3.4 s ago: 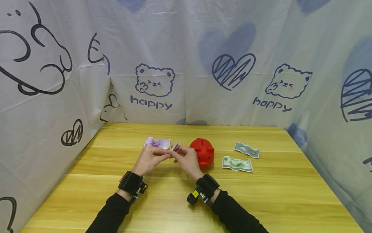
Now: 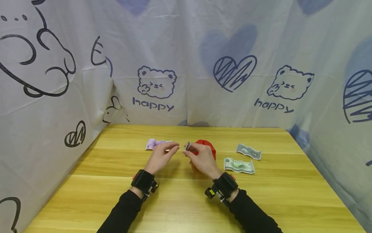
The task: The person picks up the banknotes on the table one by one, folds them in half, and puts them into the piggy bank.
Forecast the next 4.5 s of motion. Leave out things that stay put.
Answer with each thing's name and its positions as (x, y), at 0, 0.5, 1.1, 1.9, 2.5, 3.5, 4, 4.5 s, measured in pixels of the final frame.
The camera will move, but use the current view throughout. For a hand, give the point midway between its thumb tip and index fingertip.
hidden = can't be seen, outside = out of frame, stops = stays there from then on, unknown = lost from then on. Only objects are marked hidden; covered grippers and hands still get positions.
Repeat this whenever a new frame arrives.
folded gray banknote: (187, 146) (193, 145) (198, 141) (206, 136) (211, 135) (208, 138) (206, 138) (204, 139)
left hand: (179, 144) (181, 143) (188, 145) (194, 145) (197, 145) stops
right hand: (183, 149) (188, 147) (192, 144) (199, 139) (204, 137) (203, 140) (201, 142) (200, 142)

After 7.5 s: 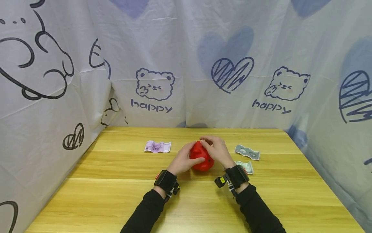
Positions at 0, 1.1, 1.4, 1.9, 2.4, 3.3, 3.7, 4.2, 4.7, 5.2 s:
left hand: (199, 148) (199, 148) (199, 148) (199, 148) (200, 148) (198, 148) (198, 148) (195, 149) (189, 148) (180, 150)
right hand: (198, 139) (199, 141) (199, 141) (200, 142) (200, 143) (202, 141) (198, 142) (191, 146) (188, 148) (180, 155)

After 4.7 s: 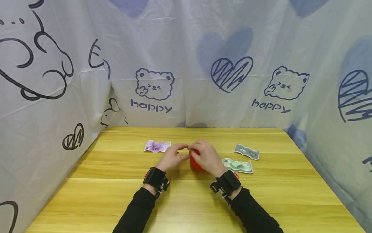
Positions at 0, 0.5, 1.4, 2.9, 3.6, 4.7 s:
purple banknote: (158, 147) (158, 147) (158, 147) (160, 154) (160, 154) (160, 161)
left hand: (188, 148) (180, 150) (165, 150) (158, 149) (157, 155) (156, 154)
right hand: (188, 148) (180, 155) (172, 163) (169, 167) stops

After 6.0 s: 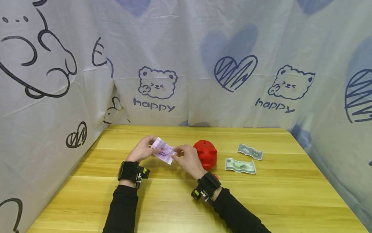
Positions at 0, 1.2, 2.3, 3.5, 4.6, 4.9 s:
left hand: (161, 146) (167, 147) (173, 146) (170, 148) stops

